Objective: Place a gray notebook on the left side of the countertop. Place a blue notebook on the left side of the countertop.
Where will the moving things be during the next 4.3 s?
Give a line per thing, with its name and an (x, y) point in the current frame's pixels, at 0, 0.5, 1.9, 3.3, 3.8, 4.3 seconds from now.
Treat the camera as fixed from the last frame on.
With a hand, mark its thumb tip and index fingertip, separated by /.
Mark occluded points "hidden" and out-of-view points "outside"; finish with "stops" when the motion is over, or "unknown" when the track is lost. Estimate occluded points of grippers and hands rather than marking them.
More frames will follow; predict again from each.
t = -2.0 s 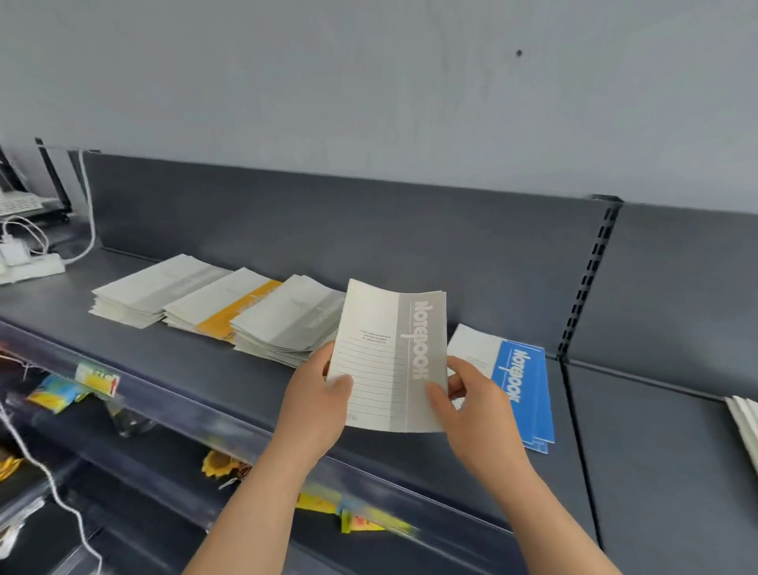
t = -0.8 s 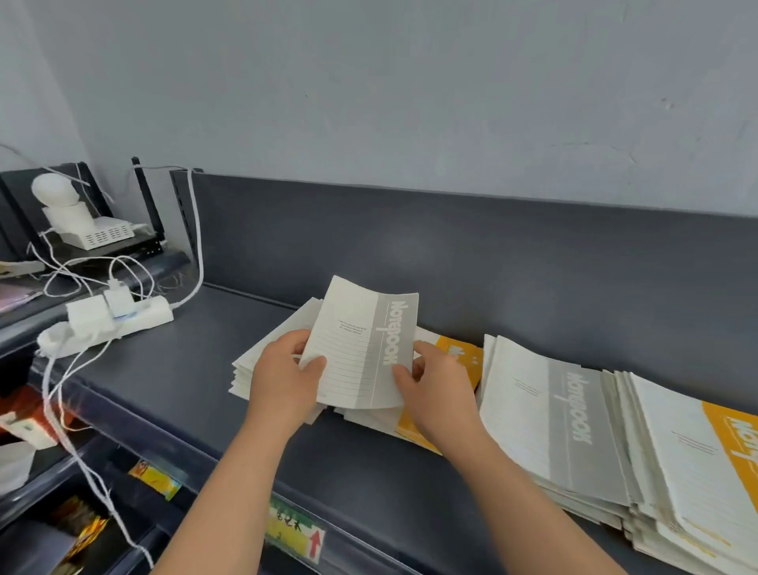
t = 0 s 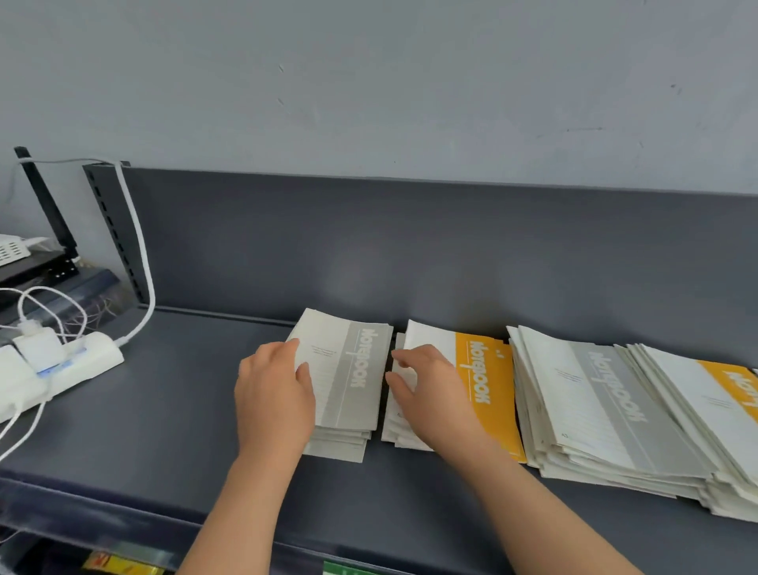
gray notebook: (341, 371) (321, 365) stops
left hand: (299, 365)/(294, 341) (513, 369)/(507, 348) outside outside outside outside
right hand: (390, 364)/(389, 342) (588, 393)/(587, 380) outside outside outside outside

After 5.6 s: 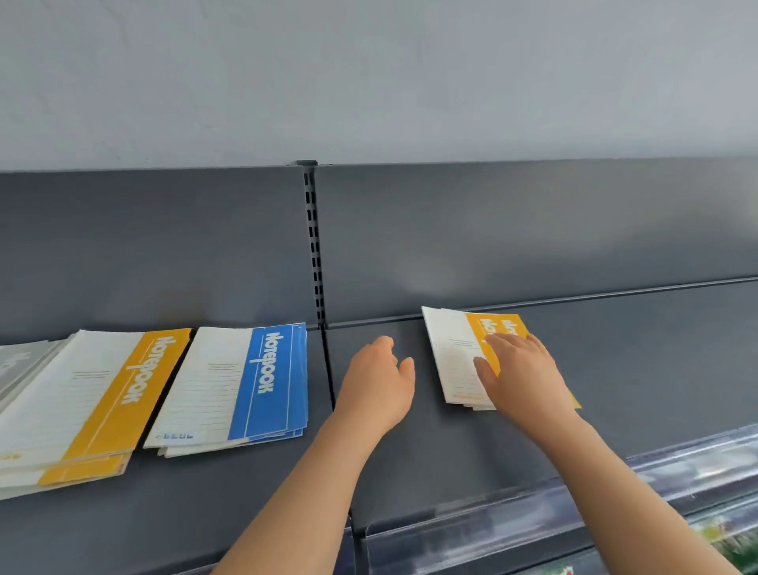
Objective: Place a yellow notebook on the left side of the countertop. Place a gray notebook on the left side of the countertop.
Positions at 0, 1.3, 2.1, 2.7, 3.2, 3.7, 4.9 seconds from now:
yellow and white notebooks: (483, 353) (412, 340) (211, 358) (112, 366) outside outside outside
left hand: (406, 355)/(397, 346) (414, 362)/(413, 347) (118, 407)/(124, 383) outside outside outside (9, 386)/(34, 354)
right hand: (480, 359)/(488, 357) (529, 375)/(542, 394) (230, 395)/(241, 366) (60, 405)/(108, 368) outside outside (106, 392)/(139, 366)

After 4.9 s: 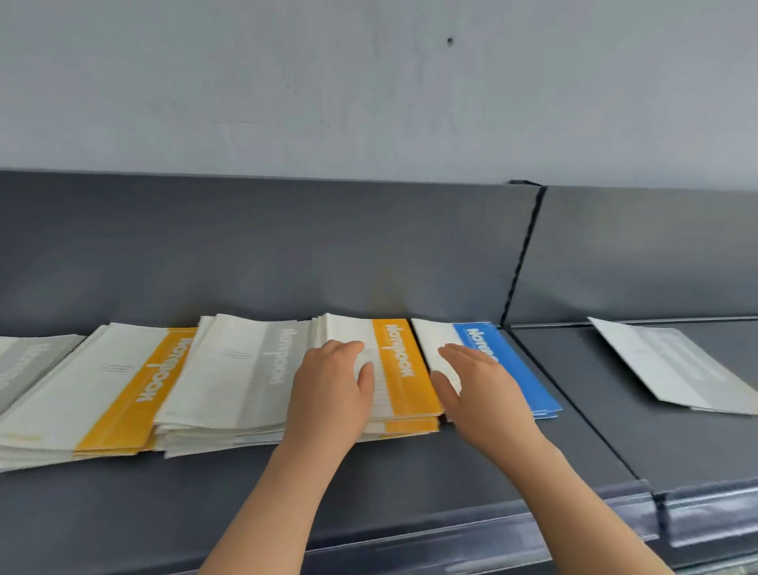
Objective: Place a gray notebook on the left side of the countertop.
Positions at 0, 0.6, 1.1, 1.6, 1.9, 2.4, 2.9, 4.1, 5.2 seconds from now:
gray notebooks: (673, 365) (673, 365) (619, 365) (615, 367) (613, 367) (566, 349) (342, 358) (3, 363) outside
left hand: (367, 352)/(362, 329) (566, 357)/(557, 347) (630, 363)/(619, 370) (628, 365)/(611, 360) (635, 369)/(612, 362) (606, 363)/(583, 348) (329, 388)/(325, 361) outside (113, 361)/(130, 341)
right hand: (436, 364)/(439, 346) (656, 383)/(659, 386) (701, 392)/(703, 404) (716, 392)/(715, 405) (716, 390)/(724, 398) (671, 368)/(673, 362) (408, 369)/(406, 342) outside/(1, 362) (205, 377)/(221, 352)

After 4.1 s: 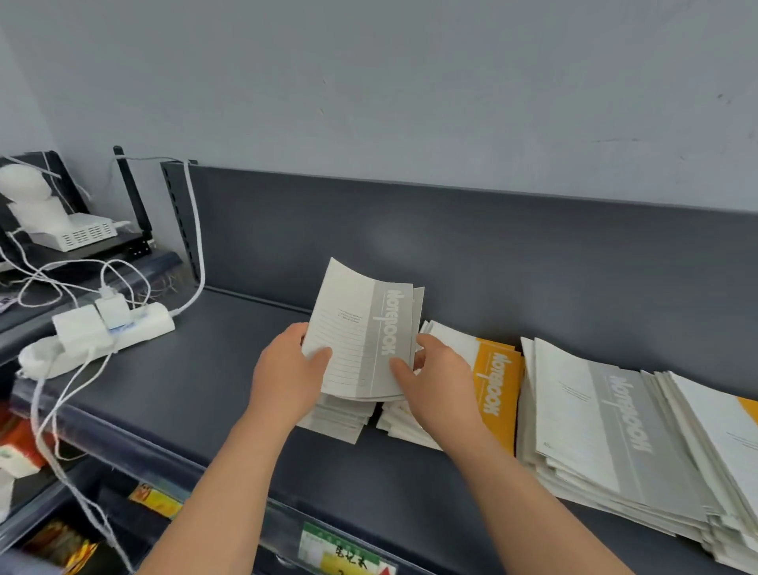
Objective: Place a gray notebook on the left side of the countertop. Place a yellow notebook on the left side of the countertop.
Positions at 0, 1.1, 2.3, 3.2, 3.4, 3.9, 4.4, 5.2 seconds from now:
gray notebooks: (362, 334) (328, 343) stops
yellow and white notebook: outside outside outside outside outside outside (696, 420) (478, 370)
left hand: (323, 344)/(324, 328) (522, 382)/(522, 362) outside outside outside outside (660, 419)/(691, 388) (433, 367)/(443, 347)
right hand: (392, 355)/(400, 345) (601, 426)/(606, 399) outside outside outside outside outside (514, 378)/(521, 382)

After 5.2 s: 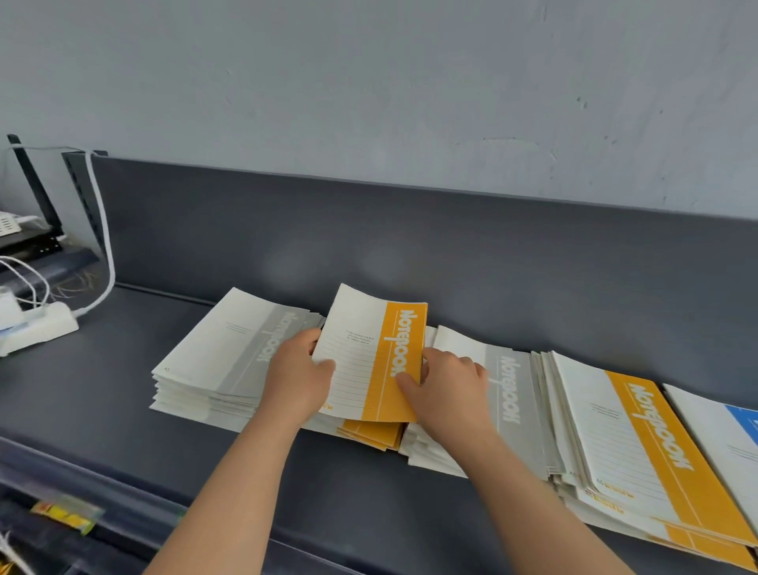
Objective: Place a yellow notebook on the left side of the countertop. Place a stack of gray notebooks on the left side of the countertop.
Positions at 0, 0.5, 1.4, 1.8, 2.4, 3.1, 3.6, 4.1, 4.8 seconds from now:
yellow and white notebook: (371, 356) (351, 368) stops
stack of gray notebooks: (232, 359) (232, 359) (238, 359) (249, 355) (215, 311) (210, 315) (214, 304) (217, 310) (211, 325)
left hand: (329, 355)/(341, 336) (319, 347)/(320, 329) (234, 345)/(210, 341) (241, 348)/(237, 340) (200, 323)/(191, 265) (187, 232)/(196, 227) (198, 296)/(193, 268) (194, 332)/(199, 298) (190, 312)/(186, 332)
right hand: (403, 362)/(413, 366) (389, 359)/(399, 350) (279, 355)/(308, 335) (282, 353)/(309, 334) (239, 313)/(260, 276) (256, 236)/(258, 244) (241, 299)/(251, 278) (247, 327)/(251, 295) (246, 337)/(245, 341)

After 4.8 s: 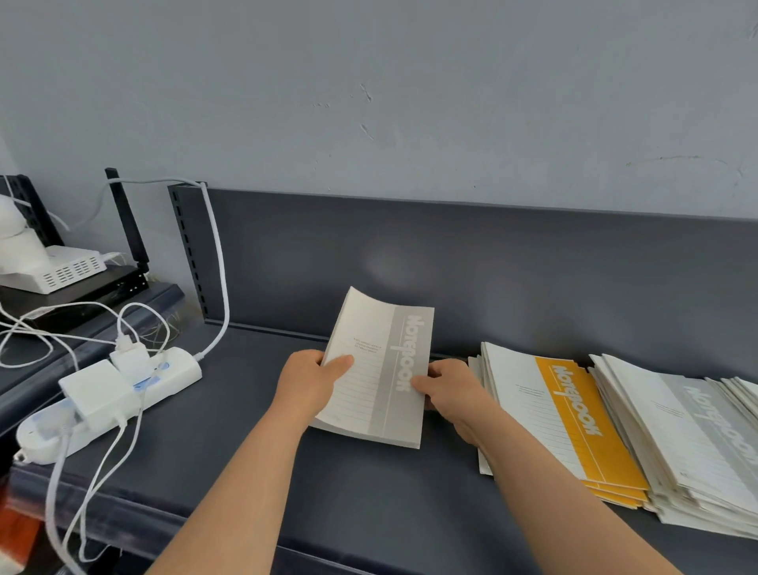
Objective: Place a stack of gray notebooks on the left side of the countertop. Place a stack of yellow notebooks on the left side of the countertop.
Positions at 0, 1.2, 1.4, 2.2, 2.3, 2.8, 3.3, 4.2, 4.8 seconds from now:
stack of gray notebooks: (377, 369) (367, 383) stops
stack of yellow notebooks: (554, 423) (554, 423) (554, 423) (561, 421) (563, 414) (571, 383) (569, 383) (546, 374) (511, 396)
left hand: (348, 355)/(337, 376) (351, 347)/(331, 366) (400, 332)/(372, 310) (547, 403)/(512, 395) (548, 401)/(516, 388) (575, 379)/(514, 316) (530, 273)/(536, 275) (521, 397)/(501, 347) (471, 388)/(465, 386)
right hand: (411, 379)/(407, 383) (419, 366)/(423, 357) (475, 355)/(491, 324) (614, 410)/(628, 392) (615, 409)/(625, 404) (590, 388)/(594, 358) (625, 287)/(602, 304) (569, 418)/(579, 364) (547, 411)/(538, 408)

